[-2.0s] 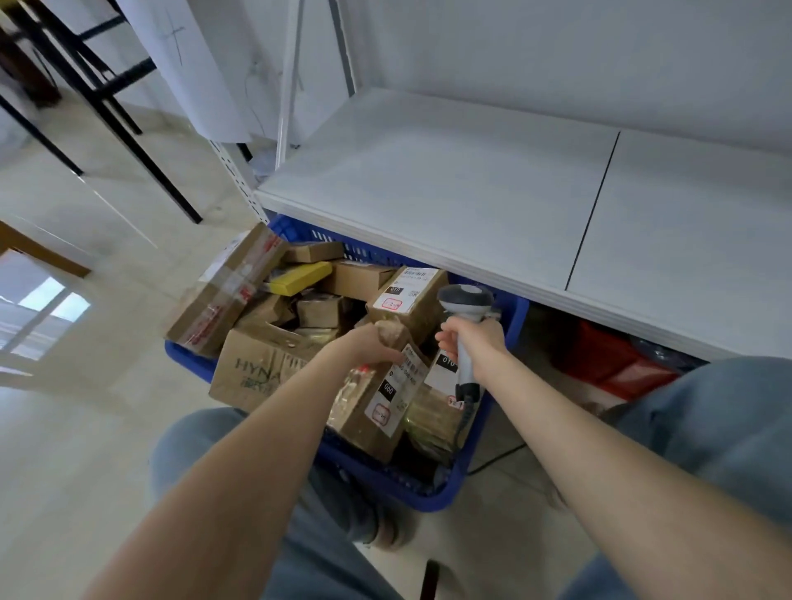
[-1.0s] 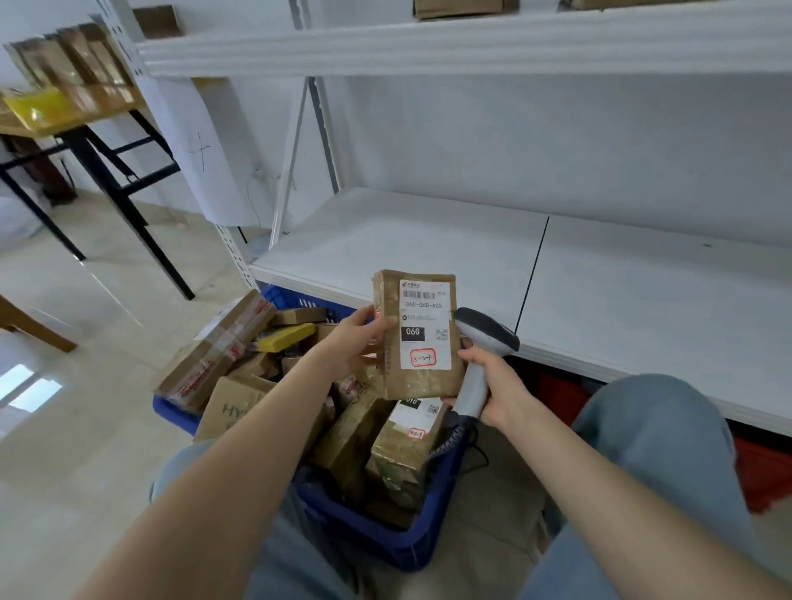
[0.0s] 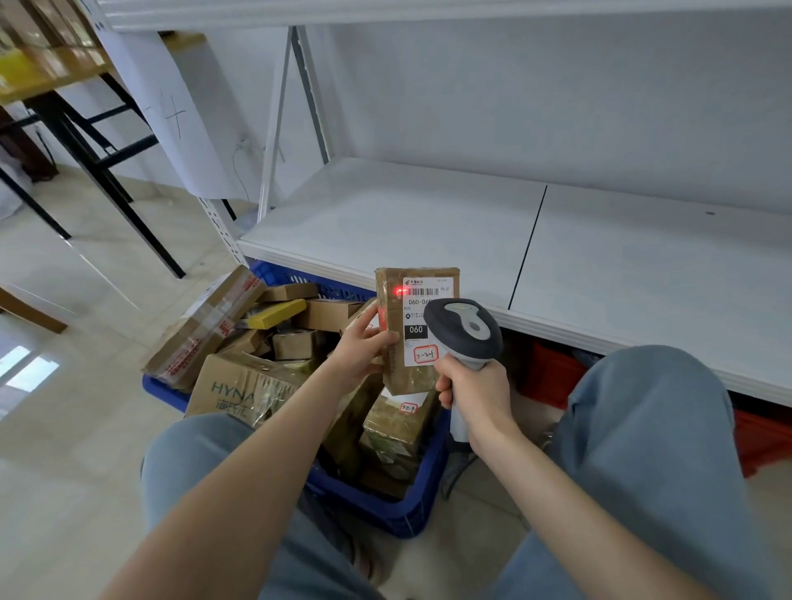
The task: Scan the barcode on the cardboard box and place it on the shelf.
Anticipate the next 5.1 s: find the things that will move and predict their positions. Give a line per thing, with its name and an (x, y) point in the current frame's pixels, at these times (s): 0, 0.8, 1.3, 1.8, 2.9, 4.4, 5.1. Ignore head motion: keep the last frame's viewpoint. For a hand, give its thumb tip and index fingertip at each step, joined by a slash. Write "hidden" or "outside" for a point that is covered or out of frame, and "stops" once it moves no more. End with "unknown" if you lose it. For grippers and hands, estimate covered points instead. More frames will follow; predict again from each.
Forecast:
gray handheld barcode scanner: (463, 349) (457, 347) (455, 337) (454, 307) outside (471, 177) (450, 368)
flat cardboard box with 060 label: (417, 329) (415, 325) (414, 317) (409, 291) outside outside outside
narrow yellow-taped box with 010 label: (398, 418) (398, 418) (398, 418) (398, 418) (398, 418) (398, 418) (400, 387)
left hand: (401, 337)/(388, 305) (398, 333)/(386, 301) (398, 325)/(383, 293) (393, 297)/(376, 265) outside (391, 196)/(366, 142) (394, 382)/(378, 372)
right hand: (438, 363)/(437, 373) (433, 363)/(432, 374) (432, 357)/(432, 368) (428, 327)/(430, 340) outside (438, 182)/(440, 193) (430, 376)/(442, 374)

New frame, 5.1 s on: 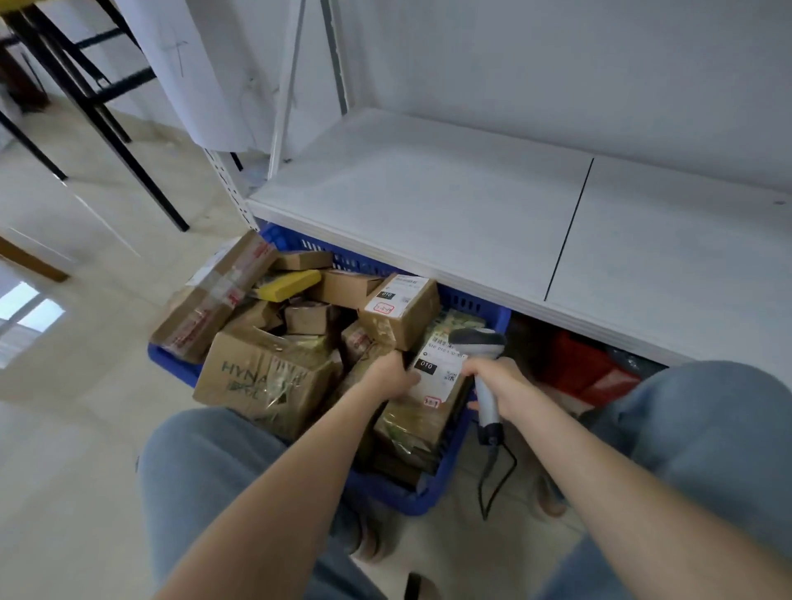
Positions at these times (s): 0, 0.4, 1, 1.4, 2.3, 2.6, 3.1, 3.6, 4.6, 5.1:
gray handheld barcode scanner: (480, 364) (482, 352) (532, 325) (534, 346) (503, 373) (502, 369) (538, 250) outside hidden hidden
narrow yellow-taped box with 010 label: (428, 386) (429, 368) (461, 334) (459, 347) (451, 349) (449, 347) (434, 234) outside hidden hidden
left hand: (417, 373)/(399, 360) (417, 359)/(409, 356) (435, 345)/(427, 331) (435, 361)/(422, 331) (438, 370)/(419, 338) (437, 369)/(416, 337) (406, 255)/(399, 240) outside unknown
right hand: (458, 372)/(469, 369) (454, 356)/(455, 353) (498, 324)/(500, 318) (499, 353)/(502, 348) (472, 381)/(470, 395) (472, 382)/(470, 397) (498, 274)/(505, 263) (492, 38)/(490, 7) unknown

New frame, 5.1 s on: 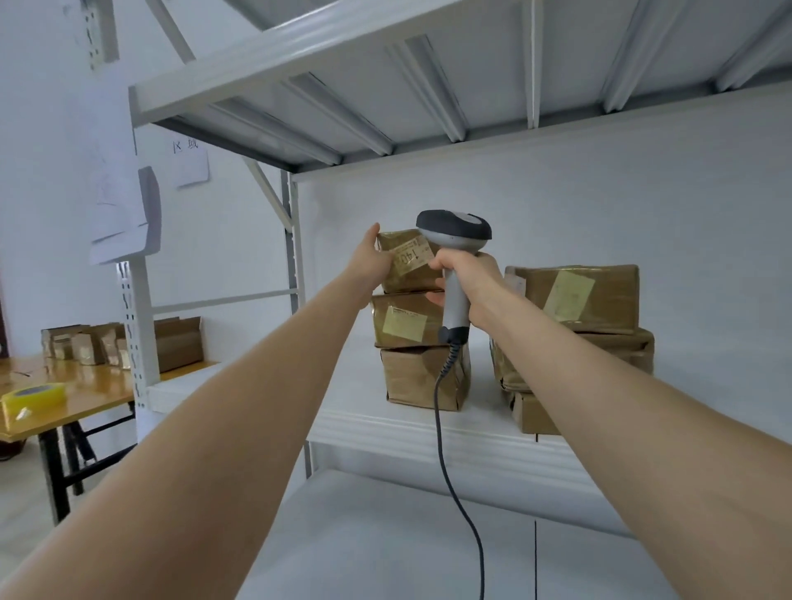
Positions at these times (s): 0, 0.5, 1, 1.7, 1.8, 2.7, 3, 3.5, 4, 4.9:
gray handheld barcode scanner: (455, 252) (470, 288) (442, 414) outside outside outside outside outside outside outside
left hand: (387, 254)/(375, 223) (396, 294)/(366, 254) (371, 441)/(351, 384) outside outside outside outside outside outside outside
right hand: (428, 269)/(436, 264) (441, 302)/(460, 303) (413, 433)/(425, 421) outside outside outside outside outside outside outside

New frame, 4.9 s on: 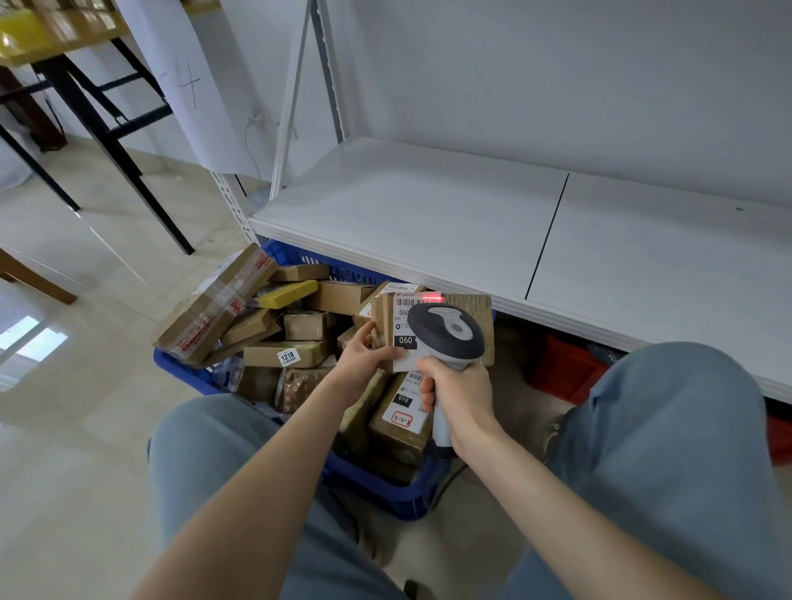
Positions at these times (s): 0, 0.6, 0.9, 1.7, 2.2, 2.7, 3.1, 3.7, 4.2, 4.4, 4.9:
gray handheld barcode scanner: (445, 351) (444, 352) (463, 322) (430, 196) outside outside outside outside (341, 238) (320, 268) (290, 286)
cardboard box printed HYNAH: (433, 330) (432, 326) (421, 315) (348, 181) outside outside outside outside stops
left hand: (404, 357)/(380, 324) (401, 353)/(380, 321) (391, 335)/(374, 310) (336, 198)/(327, 177) outside outside outside outside (273, 267)/(249, 215) (263, 310)/(235, 267) (216, 309)/(180, 291)
right hand: (418, 364)/(422, 374) (420, 366)/(422, 377) (434, 334)/(440, 334) (396, 212)/(402, 200) outside outside outside outside (322, 248)/(324, 251) (303, 279)/(304, 283) (275, 295)/(275, 298)

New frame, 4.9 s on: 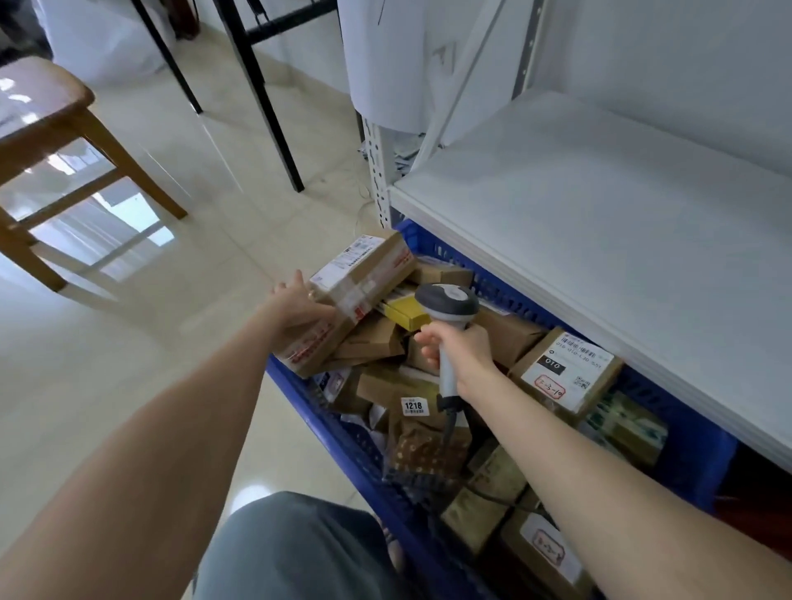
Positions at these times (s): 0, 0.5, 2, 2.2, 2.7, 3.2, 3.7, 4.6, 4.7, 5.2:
gray handheld barcode scanner: (447, 325) (526, 326) outside outside outside outside outside outside outside hidden
long cardboard box with red-print tape: (344, 297) (404, 285) (678, 518) (674, 523) (644, 507) (619, 506) (608, 496) (654, 491) (682, 479) hidden
left hand: (338, 314)/(298, 274) (404, 314)/(367, 285) (652, 475)/(612, 421) (642, 488)/(613, 431) (628, 485)/(573, 415) (599, 485)/(561, 426) (600, 475)/(549, 417) (644, 469)/(566, 393) (658, 442)/(580, 380) unknown
right hand: (424, 332)/(423, 337) (488, 324)/(490, 323) (740, 504)/(725, 487) (746, 513)/(723, 490) outside outside outside outside outside unknown

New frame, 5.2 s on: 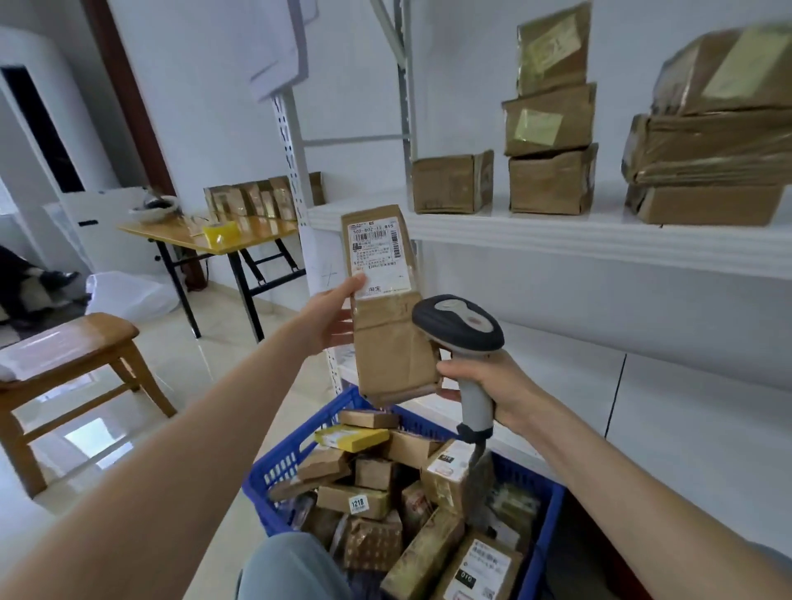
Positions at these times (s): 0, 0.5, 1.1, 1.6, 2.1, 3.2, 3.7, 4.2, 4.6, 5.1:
gray handheld barcode scanner: (464, 349) (471, 206) (492, 85) (505, 126) (514, 155) (499, 448) (487, 468) (516, 481) (529, 493) (508, 539)
long cardboard box with red-print tape: (390, 306) (395, 174) (441, 104) (451, 117) (448, 124) hidden hidden hidden hidden hidden
small cardboard box with 010 label: (458, 475) (458, 475) (458, 475) (458, 475) (458, 475) (458, 475) (456, 461) (466, 470) (467, 473) (469, 500)
left hand: (368, 279)/(370, 299) (381, 177)/(382, 169) (432, 72)/(432, 85) (452, 138)/(459, 79) (451, 166)/(451, 99) (432, 459)/(413, 431) (441, 455)/(423, 459) (447, 472)/(440, 479) (448, 496)/(438, 480) (456, 518)/(439, 495)
right hand: (433, 369)/(434, 348) (437, 221)/(439, 209) (463, 98)/(473, 94) (480, 138)/(492, 137) (490, 169)/(502, 167) (478, 453)/(477, 456) (467, 465)/(479, 468) (489, 482)/(493, 482) (504, 501)/(507, 497) (482, 550)/(481, 561)

